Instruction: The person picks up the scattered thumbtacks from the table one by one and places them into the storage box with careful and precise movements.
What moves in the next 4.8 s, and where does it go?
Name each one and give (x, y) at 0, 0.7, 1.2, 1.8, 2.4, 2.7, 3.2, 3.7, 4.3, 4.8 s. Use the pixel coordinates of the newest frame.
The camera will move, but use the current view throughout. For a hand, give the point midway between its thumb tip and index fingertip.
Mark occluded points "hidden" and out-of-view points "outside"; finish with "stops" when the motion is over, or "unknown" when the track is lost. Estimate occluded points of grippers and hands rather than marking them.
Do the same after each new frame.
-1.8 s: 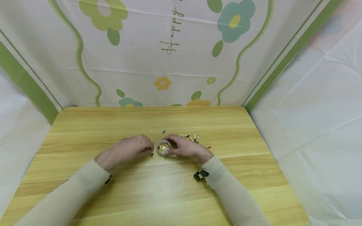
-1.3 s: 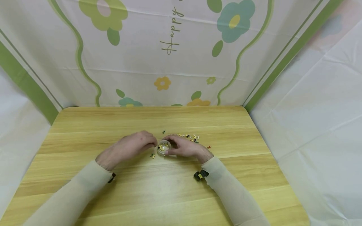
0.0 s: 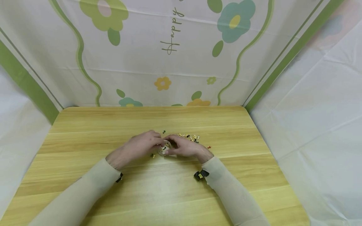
left hand: (161, 150) (151, 156) (152, 158) (151, 158) (151, 153) (153, 149) (160, 146) (163, 146) (160, 147) (154, 153)

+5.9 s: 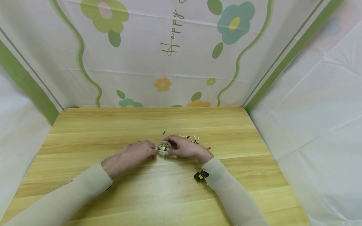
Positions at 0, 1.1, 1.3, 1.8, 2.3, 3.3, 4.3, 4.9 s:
left hand: (153, 161) (159, 147) (161, 147) (163, 145) (162, 134) (164, 134) (161, 143) (160, 149)

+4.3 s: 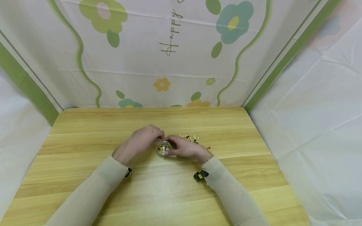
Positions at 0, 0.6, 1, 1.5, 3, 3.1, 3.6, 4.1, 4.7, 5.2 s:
right hand: (162, 148) (162, 148) (162, 148) (162, 148) (177, 146) (177, 147) (175, 144) (171, 144) (165, 149) (172, 138)

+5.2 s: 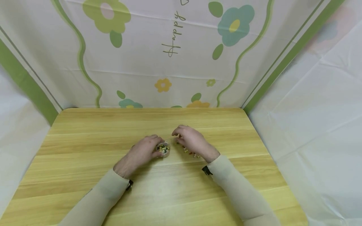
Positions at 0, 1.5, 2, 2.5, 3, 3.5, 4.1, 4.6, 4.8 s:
yellow thumbtack: (179, 136) hidden (172, 140) hidden hidden hidden hidden hidden hidden
right hand: (173, 139) (175, 140) (172, 141) (167, 147) (165, 149) (170, 143) (174, 147) stops

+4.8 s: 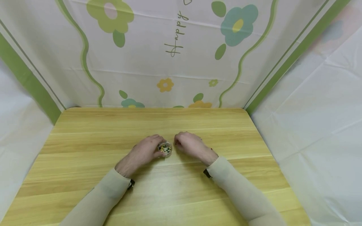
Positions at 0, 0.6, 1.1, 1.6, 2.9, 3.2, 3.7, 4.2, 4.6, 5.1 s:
red thumbtack: hidden hidden hidden hidden hidden hidden hidden hidden (176, 142) (167, 147)
right hand: (176, 145) (171, 146) (167, 148) (168, 146) (186, 148) (186, 148) (184, 148) (181, 146) (175, 144) (166, 151)

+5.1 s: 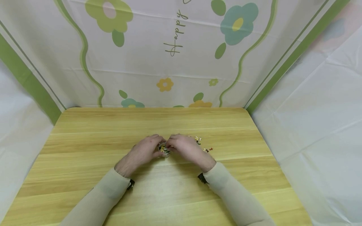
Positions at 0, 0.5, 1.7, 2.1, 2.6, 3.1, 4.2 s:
right hand: (166, 150) (165, 150) (185, 151) (185, 151) (179, 146) (168, 148) (183, 147)

